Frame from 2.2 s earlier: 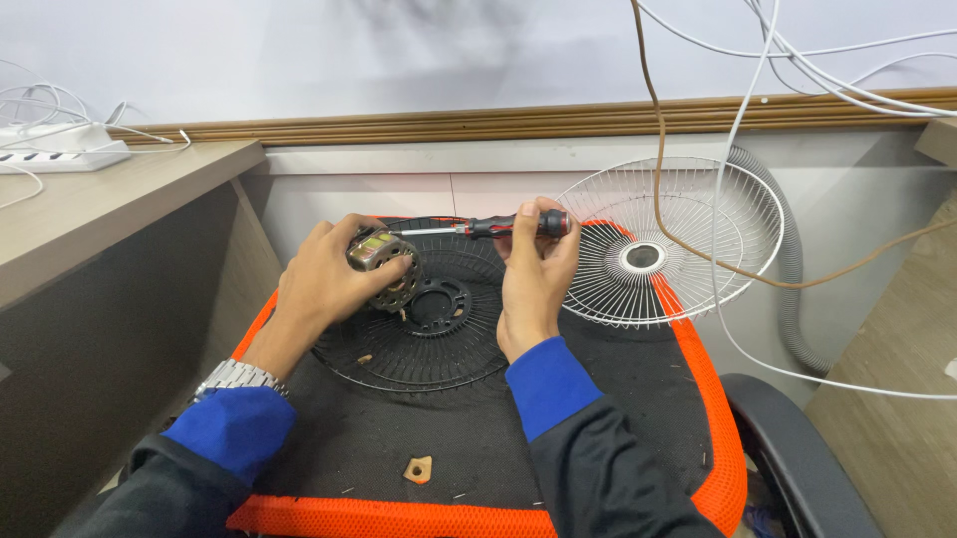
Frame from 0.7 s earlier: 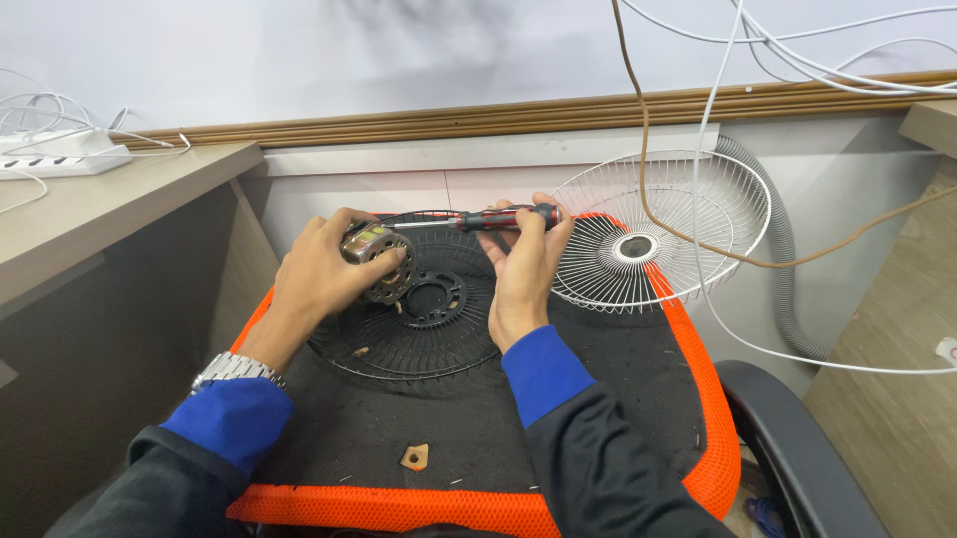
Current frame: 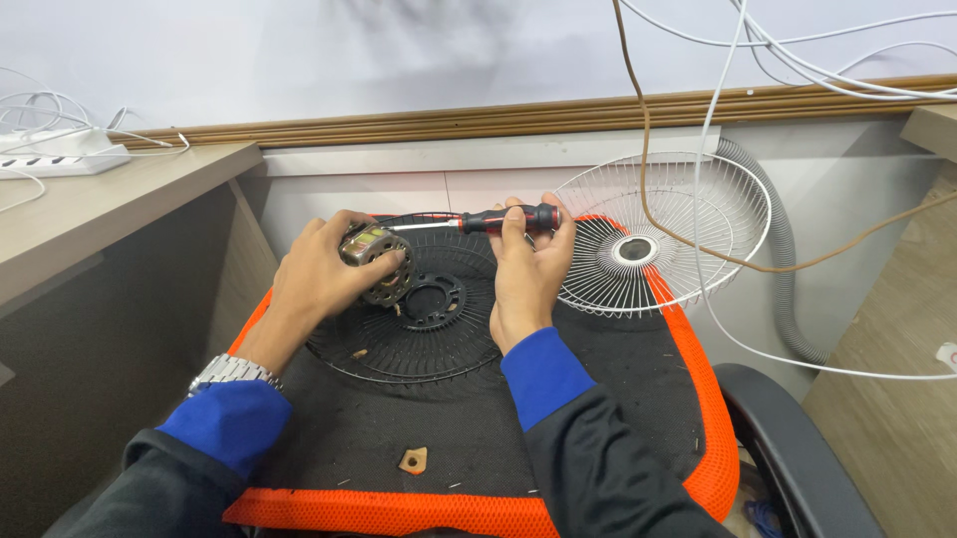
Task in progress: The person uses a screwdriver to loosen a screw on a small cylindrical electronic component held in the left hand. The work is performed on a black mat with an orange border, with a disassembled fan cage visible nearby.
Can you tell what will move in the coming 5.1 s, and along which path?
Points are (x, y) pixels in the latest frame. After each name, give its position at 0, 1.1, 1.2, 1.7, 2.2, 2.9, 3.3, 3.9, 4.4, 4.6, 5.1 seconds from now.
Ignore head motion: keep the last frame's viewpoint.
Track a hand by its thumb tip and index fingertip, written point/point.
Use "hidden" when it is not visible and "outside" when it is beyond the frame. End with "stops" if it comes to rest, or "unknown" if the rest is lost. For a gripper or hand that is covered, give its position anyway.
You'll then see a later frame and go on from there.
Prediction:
left hand: (398, 257)/(368, 227) (397, 259)/(366, 229) (397, 260)/(366, 230) (398, 259)/(365, 229) (397, 259)/(361, 225) (396, 258)/(350, 223) (396, 259)/(356, 225) (396, 259)/(358, 226) (395, 259)/(353, 223) (396, 257)/(349, 222) (398, 259)/(364, 229)
right hand: (515, 208)/(543, 193) (519, 212)/(535, 201) (522, 211)/(534, 200) (517, 208)/(533, 195) (518, 211)/(536, 201) (520, 212)/(531, 207) (518, 222)/(533, 206) (520, 204)/(522, 206) (517, 209)/(531, 199) (522, 219)/(533, 206) (524, 213)/(528, 215)

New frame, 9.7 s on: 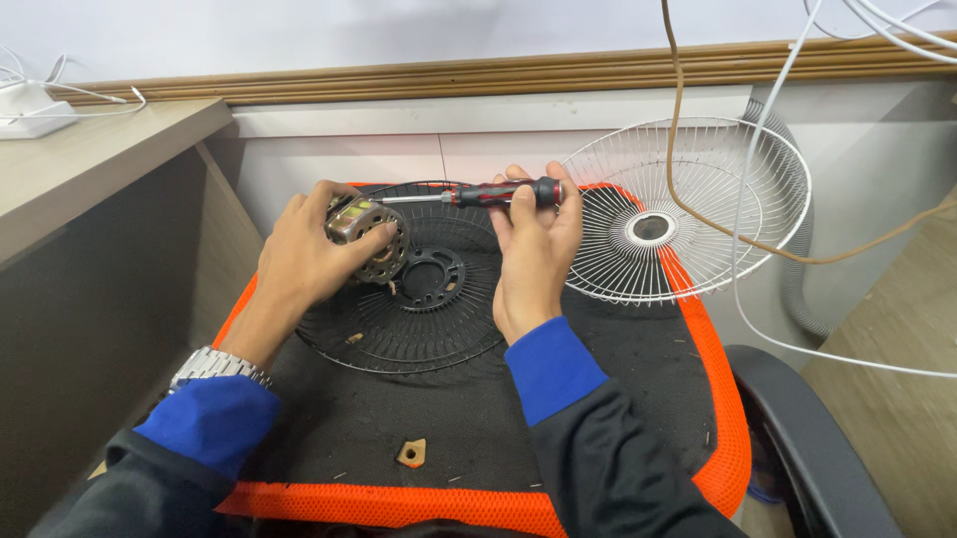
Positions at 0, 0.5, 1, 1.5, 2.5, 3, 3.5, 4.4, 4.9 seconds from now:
black and red screwdriver: (474, 196) (475, 199) (470, 195) (474, 198) (471, 192) (472, 196) (473, 195) (458, 152) (470, 179)
right hand: (524, 187)/(547, 163) (522, 188)/(542, 160) (521, 184)/(538, 156) (520, 196)/(541, 171) (522, 180)/(534, 166) (519, 181)/(536, 167) (522, 174)/(523, 172) (481, 128)/(505, 97) (544, 150)/(511, 168)

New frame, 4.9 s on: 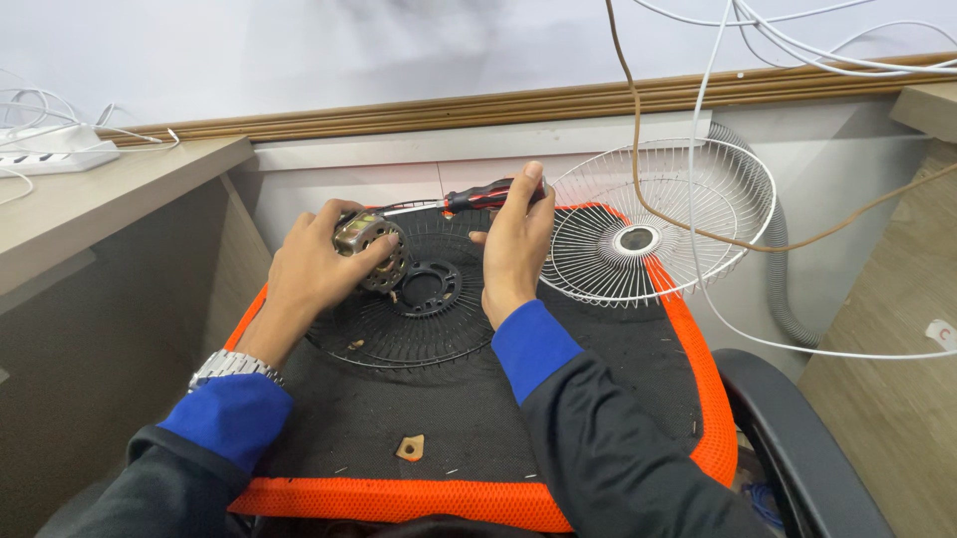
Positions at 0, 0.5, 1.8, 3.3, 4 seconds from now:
right hand: (531, 170)/(503, 188) (509, 188)/(515, 185) (513, 187)/(523, 172) (495, 183)/(521, 165) (495, 159)/(504, 156)

